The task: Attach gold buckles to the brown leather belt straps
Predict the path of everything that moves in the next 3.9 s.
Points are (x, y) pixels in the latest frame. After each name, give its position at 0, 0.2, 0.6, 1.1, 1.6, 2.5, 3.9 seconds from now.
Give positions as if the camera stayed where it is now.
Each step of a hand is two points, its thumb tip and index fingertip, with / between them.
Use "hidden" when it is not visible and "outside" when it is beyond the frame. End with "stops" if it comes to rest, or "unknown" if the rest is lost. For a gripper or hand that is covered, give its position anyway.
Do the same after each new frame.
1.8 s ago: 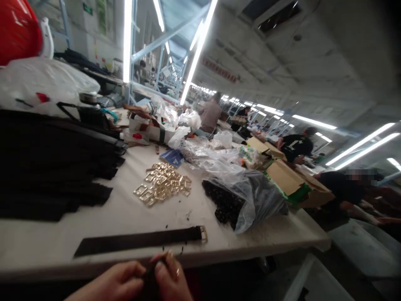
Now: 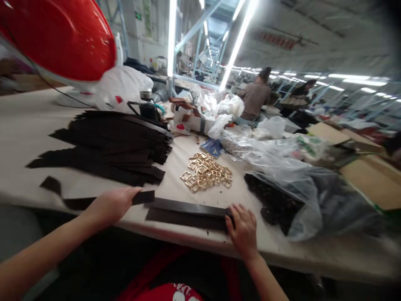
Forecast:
dark brown leather belt strap: (94, 202) (155, 226) (185, 223) (189, 228) (186, 234) (178, 250) (159, 259)
small dark keeper loop: hidden hidden hidden (251, 188) (254, 192) (213, 221) (214, 206)
left hand: (131, 197)/(142, 189) (179, 220)/(176, 224) (200, 217)/(191, 227) (202, 219)/(194, 230) (200, 224)/(193, 232) (204, 220)/(199, 225) (210, 216)/(207, 221)
right hand: (228, 218)/(230, 208) (237, 202)/(236, 196) (254, 191)/(252, 190) (253, 193)/(255, 185) (253, 196)/(253, 196) (216, 218)/(213, 213) (216, 199)/(215, 195)

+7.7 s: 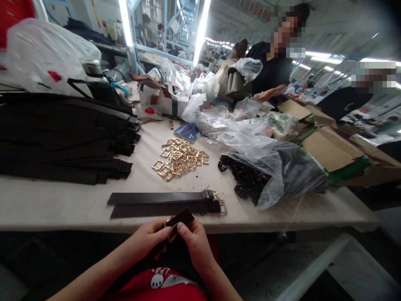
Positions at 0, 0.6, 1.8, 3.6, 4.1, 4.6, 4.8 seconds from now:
dark brown leather belt strap: (154, 255) (161, 232) (155, 247) (177, 226) (175, 236) (172, 247) (153, 262)
gold buckle: (171, 227) (177, 209) (177, 216) (175, 217) (184, 220) (193, 224) (195, 225)
left hand: (177, 228)/(173, 236) (183, 211)/(179, 207) (182, 216)/(180, 220) unknown
right hand: (179, 225)/(177, 223) (186, 212)/(179, 214) (194, 202)/(194, 208) (174, 218)/(166, 226) unknown

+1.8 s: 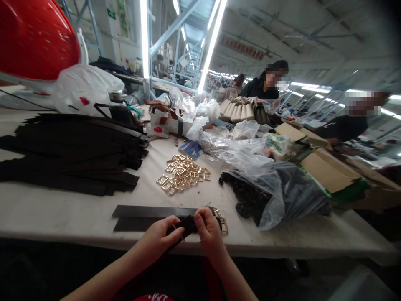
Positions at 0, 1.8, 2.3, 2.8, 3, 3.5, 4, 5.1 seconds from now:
dark brown leather belt strap: (157, 261) (179, 241) (175, 252) (172, 264) (153, 278) (143, 292) (159, 272) (159, 217)
gold buckle: (178, 231) (176, 232) (185, 236) (193, 240) (195, 242) (188, 258) (191, 250) (219, 219)
right hand: (195, 217)/(195, 223) (176, 233)/(168, 240) unknown

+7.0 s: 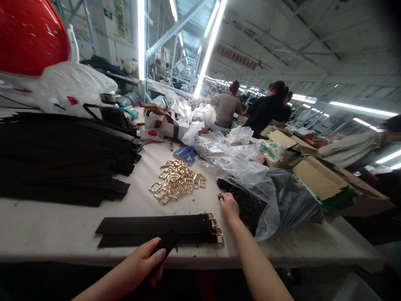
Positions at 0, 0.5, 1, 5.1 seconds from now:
dark brown leather belt strap: (144, 276) (145, 275) (153, 257) (116, 222)
small dark keeper loop: (221, 197) (225, 202) (185, 217) hidden
left hand: (170, 249)/(163, 258) (171, 251)/(166, 257) (176, 228)/(176, 232) (153, 211)/(158, 210)
right hand: (223, 199)/(220, 197) (227, 206)/(224, 203) (193, 209)/(189, 209) unknown

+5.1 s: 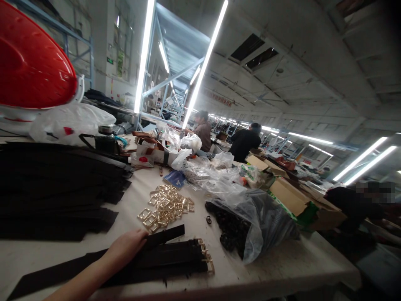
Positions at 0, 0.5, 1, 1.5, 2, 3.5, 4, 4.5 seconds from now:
dark brown leather belt strap: (103, 256) (114, 253) (107, 284) outside (148, 277) (166, 264) outside outside
gold buckle: hidden hidden hidden hidden (195, 209) (182, 243) (178, 261) (165, 267)
left hand: (145, 239)/(149, 239) (149, 237)/(148, 239) (148, 259)/(139, 272) (165, 288)/(161, 295) (165, 258)/(160, 271) unknown

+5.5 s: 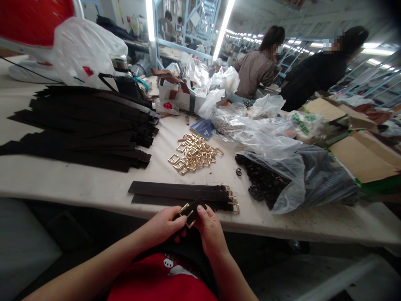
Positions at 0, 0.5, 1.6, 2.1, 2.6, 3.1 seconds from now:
dark brown leather belt strap: (166, 242) (166, 244) hidden (185, 199) (183, 207) (177, 234)
gold buckle: (188, 215) (188, 215) hidden hidden hidden (197, 211)
small dark keeper loop: (239, 172) (239, 172) (220, 173) (201, 195) (199, 196) hidden
right hand: (199, 206)/(194, 209) (194, 213)/(196, 216) (222, 176)/(222, 174) (208, 197)/(205, 196) (200, 204)/(201, 193) (198, 210)/(191, 209)

